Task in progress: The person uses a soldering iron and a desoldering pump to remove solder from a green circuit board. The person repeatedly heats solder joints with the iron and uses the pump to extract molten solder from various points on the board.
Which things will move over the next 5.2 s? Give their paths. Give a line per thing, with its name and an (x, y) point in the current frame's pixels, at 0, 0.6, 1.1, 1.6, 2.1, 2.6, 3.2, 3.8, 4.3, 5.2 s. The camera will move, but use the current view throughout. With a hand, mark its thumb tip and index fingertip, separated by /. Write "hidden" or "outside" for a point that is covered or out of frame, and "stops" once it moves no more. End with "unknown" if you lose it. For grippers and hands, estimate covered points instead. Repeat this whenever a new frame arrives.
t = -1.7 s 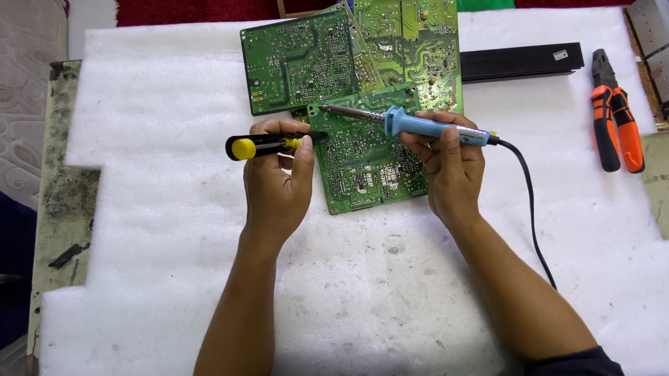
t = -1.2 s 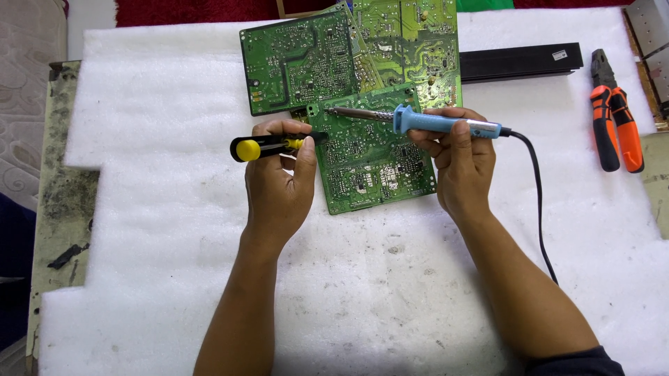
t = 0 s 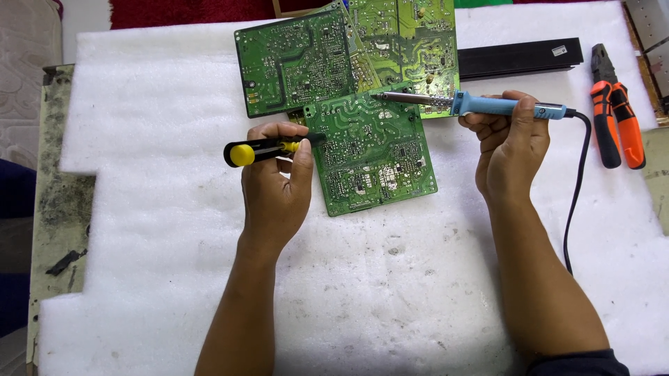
blue soldering iron: (476, 104) (471, 108) (473, 109) (471, 109) (466, 115) (469, 113) (467, 112) stops
right hand: (530, 101)/(505, 98) (512, 98)/(498, 107) (518, 98)/(501, 110) (507, 98)/(495, 111) (501, 104)/(496, 113) (509, 100)/(498, 113) (503, 101)/(496, 109) (507, 100)/(497, 111) (511, 98)/(502, 111) (504, 99)/(491, 108)

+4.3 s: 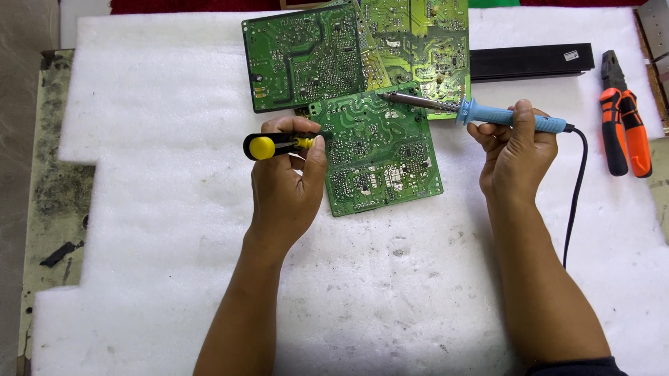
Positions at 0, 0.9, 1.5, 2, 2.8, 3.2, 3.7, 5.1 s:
right hand: (524, 102)/(514, 114) (516, 102)/(502, 111) (531, 89)/(514, 102) (519, 87)/(509, 101) (516, 112)/(505, 118) (523, 110)/(507, 116) (525, 103)/(511, 113) (531, 116)/(511, 124)

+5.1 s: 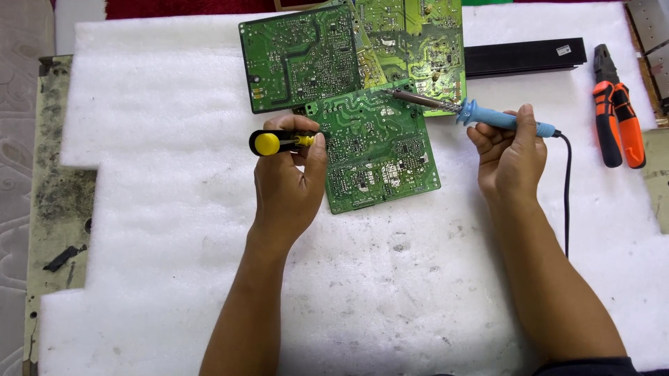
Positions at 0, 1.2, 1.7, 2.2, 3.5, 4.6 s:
blue soldering iron: (480, 114) (476, 100) (482, 100) (470, 100) (416, 112) (457, 114)
black and yellow desoldering pump: (289, 140) (290, 136) (290, 138) (291, 138) (264, 133) (266, 138)
left hand: (316, 138)/(309, 128) (321, 136)/(315, 127) (321, 137)/(315, 126) (318, 134)/(311, 126) (289, 127)/(286, 122) (295, 129)/(292, 123)
right hand: (526, 110)/(507, 118) (519, 86)/(507, 93) (527, 84)/(515, 90) (515, 85)/(503, 91) (463, 99)/(444, 102) (510, 94)/(488, 99)

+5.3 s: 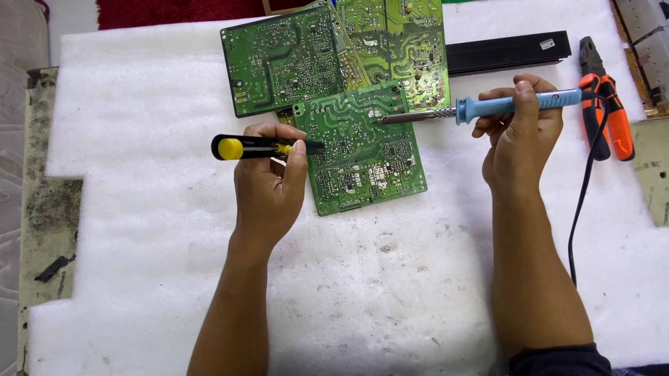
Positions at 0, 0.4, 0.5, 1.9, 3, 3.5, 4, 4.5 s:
blue soldering iron: (480, 109) (467, 112) (470, 113) (474, 107) (454, 117) (461, 111) (418, 119) (406, 118)
black and yellow desoldering pump: (268, 147) (270, 148) (270, 148) (274, 148) (273, 148) (244, 143) (228, 137) (230, 137)
left hand: (299, 146)/(296, 139) (301, 147)/(299, 139) (302, 148)/(299, 139) (304, 147)/(299, 141) (303, 147)/(300, 142) (269, 138)/(268, 131) (251, 133)/(248, 132) (251, 132)/(250, 131)
right hand: (524, 84)/(519, 83) (497, 85)/(503, 84) (498, 85)/(502, 85) (511, 81)/(506, 82) (485, 88)/(482, 89) (496, 86)/(488, 88) (455, 99)/(444, 99) (444, 104)/(433, 103)

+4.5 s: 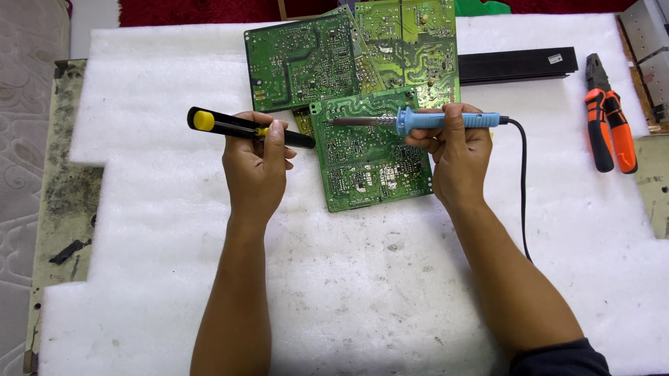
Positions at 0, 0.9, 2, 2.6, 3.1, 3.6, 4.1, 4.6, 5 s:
blue soldering iron: (419, 121) (431, 120) (434, 125) (441, 130) (427, 128) (433, 124) (479, 110) (428, 120) (414, 129)
black and yellow desoldering pump: (253, 129) (251, 129) (245, 130) (252, 131) (251, 131) (251, 131) (256, 130) (253, 128) (231, 121)
left hand: (273, 126)/(271, 125) (271, 125)/(268, 123) (265, 124)/(262, 122) (274, 128)/(271, 125) (274, 127)/(271, 124) (274, 125)/(269, 123) (283, 124)/(277, 124) (279, 127)/(251, 110) (253, 119)/(222, 107)
right hand: (457, 109)/(446, 108) (470, 105)/(459, 105) (473, 106)/(461, 106) (478, 105)/(469, 106) (465, 109)/(454, 108) (475, 106)/(462, 105) (524, 90)/(510, 96) (469, 107)/(455, 108) (453, 111)/(439, 113)

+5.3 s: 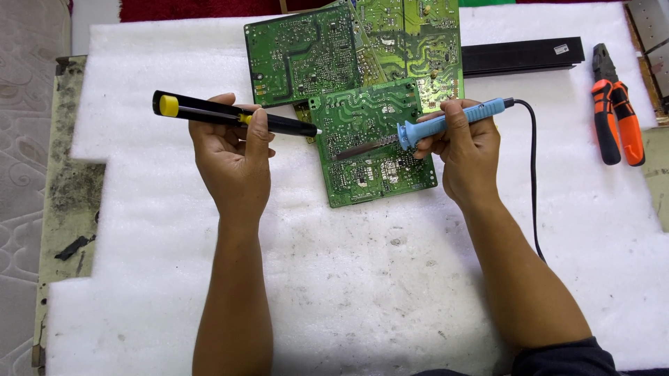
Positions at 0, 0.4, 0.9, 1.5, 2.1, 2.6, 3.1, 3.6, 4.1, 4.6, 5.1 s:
blue soldering iron: (421, 131) (474, 116) (484, 108) (449, 110) (498, 111) (498, 115) (512, 106) (496, 103) (455, 106) (420, 113) (419, 122)
black and yellow desoldering pump: (236, 117) (258, 120) (277, 125) (292, 134) (295, 137) (295, 138) (294, 136) (294, 136) (294, 135) (244, 128) (244, 128)
left hand: (260, 115)/(230, 103) (280, 120)/(254, 103) (303, 131)/(282, 110) (318, 137)/(304, 123) (321, 142)/(310, 129) (322, 142)/(311, 129) (321, 143)/(312, 129) (320, 143)/(311, 129) (320, 143)/(308, 126) (266, 129)/(251, 115) (267, 128)/(249, 115)
right hand: (455, 105)/(445, 107) (510, 92)/(504, 91) (522, 94)/(518, 86) (483, 102)/(483, 91) (533, 95)/(531, 85) (533, 96)/(529, 89) (553, 89)/(546, 81) (532, 90)/(526, 86) (490, 95)/(485, 89) (453, 100)/(446, 98) (451, 105)/(443, 101)

